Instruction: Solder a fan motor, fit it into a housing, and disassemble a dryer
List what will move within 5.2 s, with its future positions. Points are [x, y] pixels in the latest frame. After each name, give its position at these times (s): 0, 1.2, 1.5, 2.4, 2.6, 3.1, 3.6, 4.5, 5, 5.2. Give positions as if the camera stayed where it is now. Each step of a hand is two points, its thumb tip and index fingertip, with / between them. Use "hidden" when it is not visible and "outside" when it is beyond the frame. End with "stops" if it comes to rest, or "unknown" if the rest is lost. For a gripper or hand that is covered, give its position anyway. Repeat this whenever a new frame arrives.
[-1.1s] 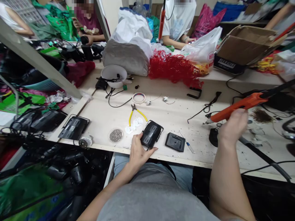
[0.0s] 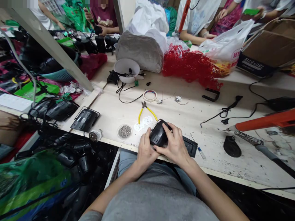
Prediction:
black plastic housing cover: [160, 133] [188, 114] stops
black hollow housing shell: [159, 138] [159, 134] [160, 135] [160, 133] [161, 133] [163, 133] [162, 134] [159, 137] stops
black power cord with plug: hidden hidden hidden [166, 172] [179, 163] [183, 159] [194, 161] stops
left hand: [155, 145]/[149, 128] [163, 144]/[150, 127] [166, 145]/[153, 127] [166, 141]/[154, 123] [166, 140]/[156, 123] [170, 140]/[158, 124] [170, 141]/[155, 122] [163, 145]/[154, 129] [161, 145]/[154, 130] [161, 144]/[151, 129]
right hand: [155, 143]/[161, 123] [173, 138]/[168, 137] [172, 154]/[167, 152] [168, 172]/[165, 173] [193, 168]/[188, 163] [195, 165]/[193, 155] [190, 152]/[187, 151] [165, 136]/[163, 129] [165, 137]/[162, 130] [166, 136]/[164, 134]

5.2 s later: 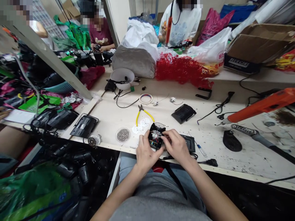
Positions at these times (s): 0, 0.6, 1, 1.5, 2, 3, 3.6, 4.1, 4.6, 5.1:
orange electric screwdriver: [260, 106] [260, 106] [260, 106] [260, 106] [260, 106] [281, 129] [281, 138] [257, 134] [247, 130] [249, 130]
white round motor assembly with circuit board: [156, 134] [156, 134] [160, 133] [185, 140] [187, 143] [184, 142] stops
small black round fan wheel: hidden hidden hidden [190, 140] [190, 143] [186, 141] stops
left hand: [160, 144]/[149, 130] [159, 144]/[150, 135] [160, 142]/[150, 134] [161, 142]/[151, 133] [190, 149]/[198, 134] [187, 151]/[187, 134] [186, 150]/[186, 135] [186, 149]/[187, 135] [187, 150]/[188, 139] [190, 153]/[189, 137]
right hand: [163, 136]/[161, 134] [162, 134]/[161, 137] [167, 138]/[164, 139] [193, 151]/[187, 151] [244, 119]/[293, 108] outside/[246, 116] outside/[241, 124] [293, 153]/[223, 123] [280, 138]/[216, 124] [285, 141]/[213, 121]

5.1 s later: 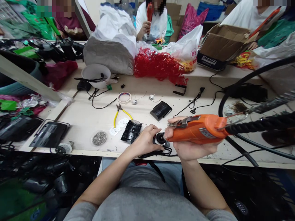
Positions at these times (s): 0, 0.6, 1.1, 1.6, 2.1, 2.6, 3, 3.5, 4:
orange electric screwdriver: [196, 130] [221, 135] [207, 121] [210, 122] [203, 120] [202, 122] [201, 125] [202, 127] [205, 129]
small black round fan wheel: [160, 138] [160, 138] [141, 119] [147, 116] [146, 117] [128, 107] [127, 115] [123, 123] [125, 123]
left hand: [164, 149]/[163, 135] [165, 146]/[164, 135] [145, 123]/[141, 114] [148, 120]/[147, 113] [146, 121]/[146, 114] [131, 111]/[130, 105] [128, 118]/[129, 112] [123, 126]/[126, 118] [161, 149]/[167, 132]
right hand: [216, 138]/[174, 121] [244, 148]/[187, 122] [238, 128]/[196, 112] [239, 130]/[197, 115] [226, 126]/[193, 114] [228, 127]/[192, 116] [229, 131]/[190, 119] [233, 134]/[191, 120] [232, 136]/[193, 120]

